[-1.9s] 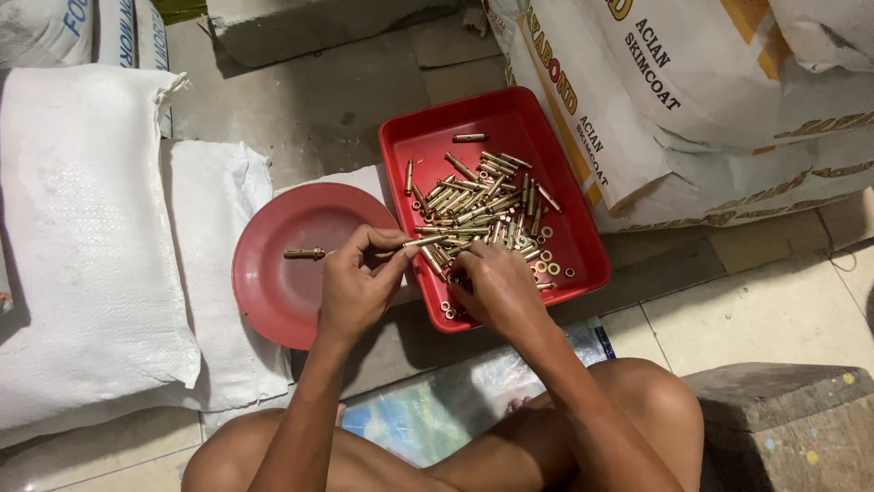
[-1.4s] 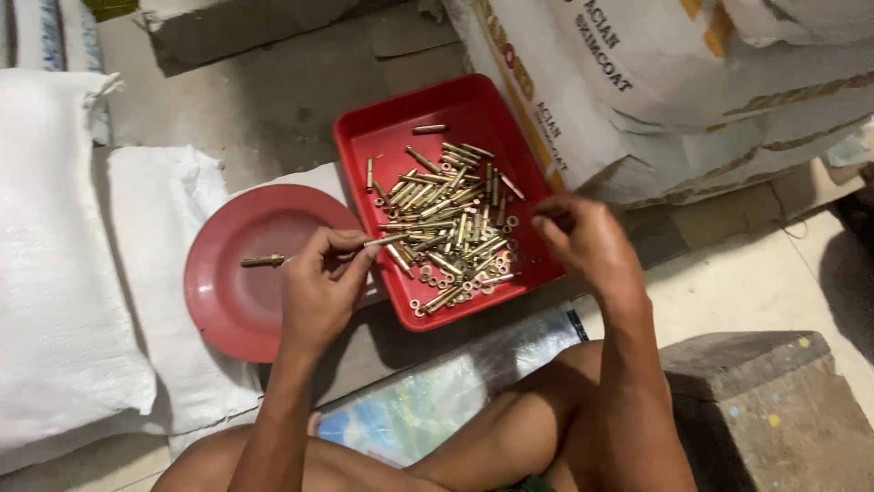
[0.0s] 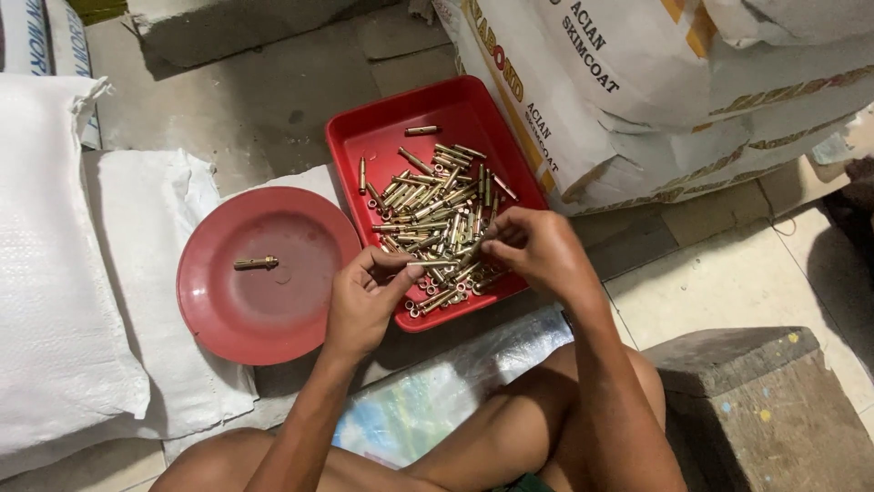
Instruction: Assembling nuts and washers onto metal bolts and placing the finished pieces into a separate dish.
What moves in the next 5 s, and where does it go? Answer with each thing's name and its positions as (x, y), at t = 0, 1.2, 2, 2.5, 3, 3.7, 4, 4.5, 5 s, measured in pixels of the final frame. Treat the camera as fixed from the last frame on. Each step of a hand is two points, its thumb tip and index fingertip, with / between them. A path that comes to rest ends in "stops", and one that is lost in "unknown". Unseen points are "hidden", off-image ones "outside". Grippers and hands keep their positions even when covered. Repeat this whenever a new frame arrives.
brass anchor bolt: (432, 264) (403, 243) (410, 252) (416, 256) (412, 251) (414, 249) (411, 248) (416, 252) (419, 258)
small metal nut: hidden hidden hidden (443, 252) (430, 248) (433, 242) (427, 243) (434, 248) (437, 256)
left hand: (418, 271)/(410, 264) (384, 249)/(380, 248) (390, 258)/(389, 256) (394, 262)/(394, 260) (390, 261)/(389, 260) (394, 261)/(392, 261) (389, 259)/(389, 260) (397, 262)/(396, 262) (401, 264)/(399, 263)
right hand: (492, 253)/(491, 240) (504, 248)/(502, 223) (500, 247)/(499, 236) (455, 261)/(451, 246) (443, 255)/(438, 246) (444, 246)/(438, 233) (434, 252)/(429, 237) (442, 251)/(435, 243) (445, 262)/(441, 251)

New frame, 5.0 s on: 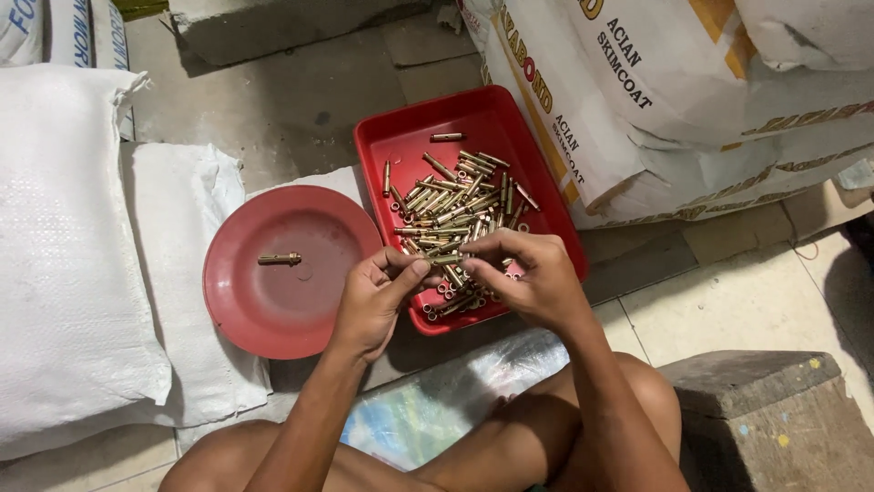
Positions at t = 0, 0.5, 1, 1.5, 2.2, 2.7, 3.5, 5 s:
brass anchor bolt: (442, 260) (445, 264) (449, 265) (450, 265) (368, 268) (293, 266) stops
small metal nut: (462, 258) (467, 261) (468, 263) (469, 264) (386, 266) (307, 255) stops
left hand: (422, 266)/(420, 264) (426, 268)/(424, 265) (430, 268)/(428, 264) (437, 271)/(431, 264) (345, 273)/(349, 262) (405, 275)/(409, 256) (412, 257)/(415, 252) (450, 281)/(455, 264)
right hand: (469, 265)/(465, 254) (492, 232)/(501, 283) (474, 269)/(472, 260) (469, 260)/(459, 247) (412, 269)/(406, 237) (465, 285)/(457, 266) (455, 296)/(454, 286) (512, 231)/(485, 218)

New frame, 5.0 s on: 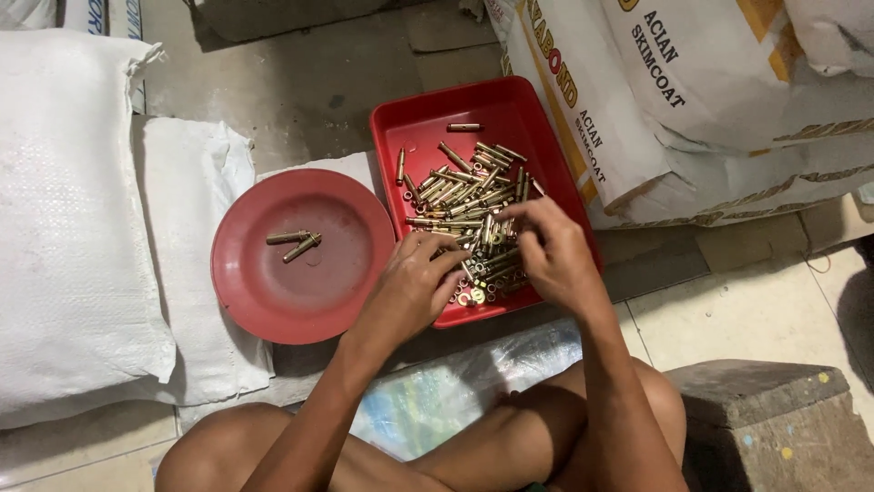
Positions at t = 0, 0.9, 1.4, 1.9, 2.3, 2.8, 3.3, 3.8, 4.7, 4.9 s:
brass anchor bolt: hidden hidden (457, 231) (452, 235) (461, 254) (445, 234) (438, 251) (460, 280) (465, 276) (469, 277)
left hand: (460, 275)/(466, 257) (462, 282)/(465, 263) (452, 245)/(455, 219) (450, 249)/(456, 227) (453, 267)/(461, 259) (449, 258)/(451, 253) (455, 272)/(449, 251) (463, 301)/(462, 287) (462, 299)/(471, 298) (461, 302)/(473, 295)
right hand: (528, 227)/(500, 212) (513, 240)/(491, 218) (506, 221)/(497, 201) (461, 265)/(449, 228) (465, 276)/(452, 233) unknown

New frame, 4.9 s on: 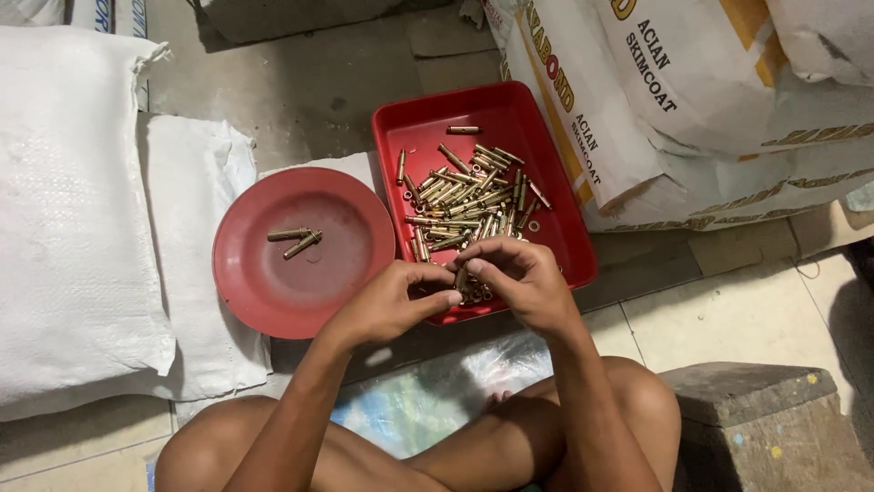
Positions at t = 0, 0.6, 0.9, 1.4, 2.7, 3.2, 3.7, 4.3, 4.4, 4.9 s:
brass anchor bolt: (460, 277) (459, 270) (424, 242) (436, 247) (453, 255) (449, 253) (422, 229) (433, 240) (435, 240) (439, 244)
left hand: (452, 302)/(464, 295) (445, 289)/(458, 277) (415, 259)/(422, 244) (420, 261)/(424, 248) (438, 267)/(446, 254) (444, 269)/(451, 255) (411, 245)/(418, 230) (421, 251)/(426, 238) (422, 252)/(427, 239) (422, 257)/(429, 245)
right hand: (470, 268)/(461, 259) (473, 256)/(467, 246) (463, 279)/(462, 266) (464, 274)/(460, 260) (476, 251)/(470, 248) (466, 255)/(464, 240) (442, 308)/(439, 297) (446, 301)/(450, 289) (445, 301)/(447, 289) (452, 280)/(449, 264)

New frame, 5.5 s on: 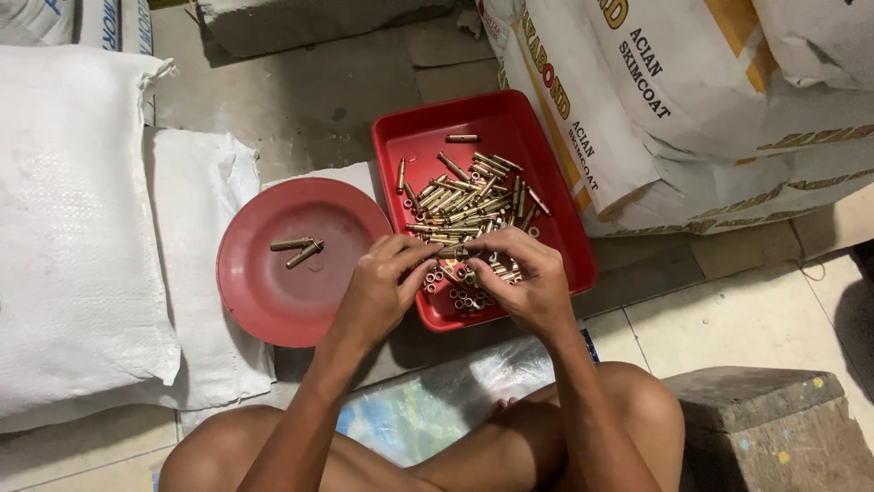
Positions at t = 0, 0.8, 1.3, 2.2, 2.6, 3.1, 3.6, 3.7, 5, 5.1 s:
brass anchor bolt: (451, 251) (440, 263) (446, 266) (458, 272) (459, 273) (459, 274) (458, 271) (454, 269) (335, 265) (335, 265)
small metal nut: (467, 251) hidden hidden hidden (481, 272) (480, 273) (475, 271) (470, 269) (351, 266) (351, 266)
left hand: (432, 264)/(440, 251) (431, 279)/(446, 256) (410, 284)/(424, 270) (449, 292)/(457, 279) (450, 287)/(456, 274) (448, 288)/(455, 276) (447, 286)/(451, 275) (440, 284)/(446, 273) (447, 287)/(456, 267) (447, 289)/(458, 265)
right hand: (469, 261)/(469, 248) (484, 273)/(495, 254) (473, 286)/(460, 256) (497, 268)/(501, 285) (491, 278)/(491, 282) (489, 291)/(485, 253) (481, 279)/(477, 267) (476, 277)/(472, 266) (476, 280)/(460, 243) (474, 283)/(459, 251)

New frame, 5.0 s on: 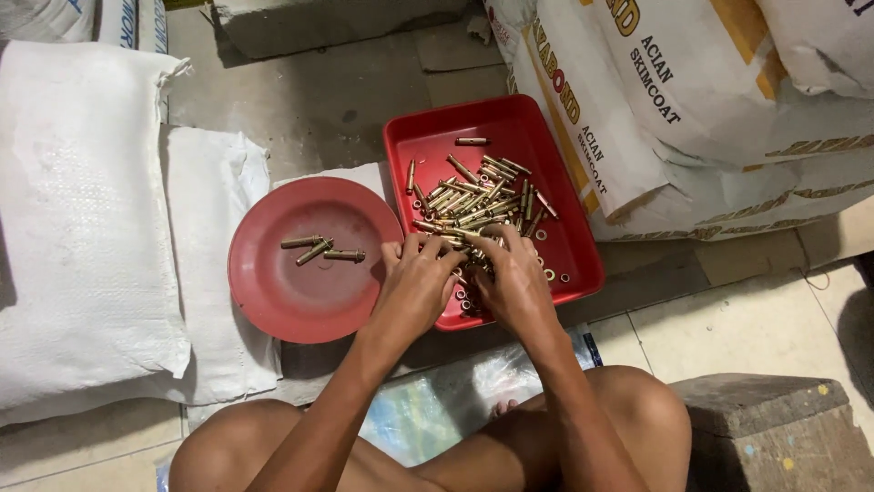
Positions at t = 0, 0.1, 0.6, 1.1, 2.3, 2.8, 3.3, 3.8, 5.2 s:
brass anchor bolt: hidden hidden (456, 239) (465, 249) hidden hidden (501, 255) (498, 242) (472, 259)
left hand: (452, 280)/(462, 261) (452, 282)/(464, 258) (455, 286)/(460, 254) (452, 275)/(464, 250) (502, 416)/(508, 355) (503, 273)/(516, 238) (483, 261)/(506, 236) (473, 253)/(477, 247) (466, 263)/(461, 237)
right hand: (481, 274)/(466, 237) (479, 277)/(464, 245) (477, 270)/(468, 250) (470, 268)/(473, 249) (583, 323)/(577, 315) (529, 279)/(526, 264) (523, 258)/(517, 253) (516, 250)/(510, 228) (479, 286)/(484, 264)

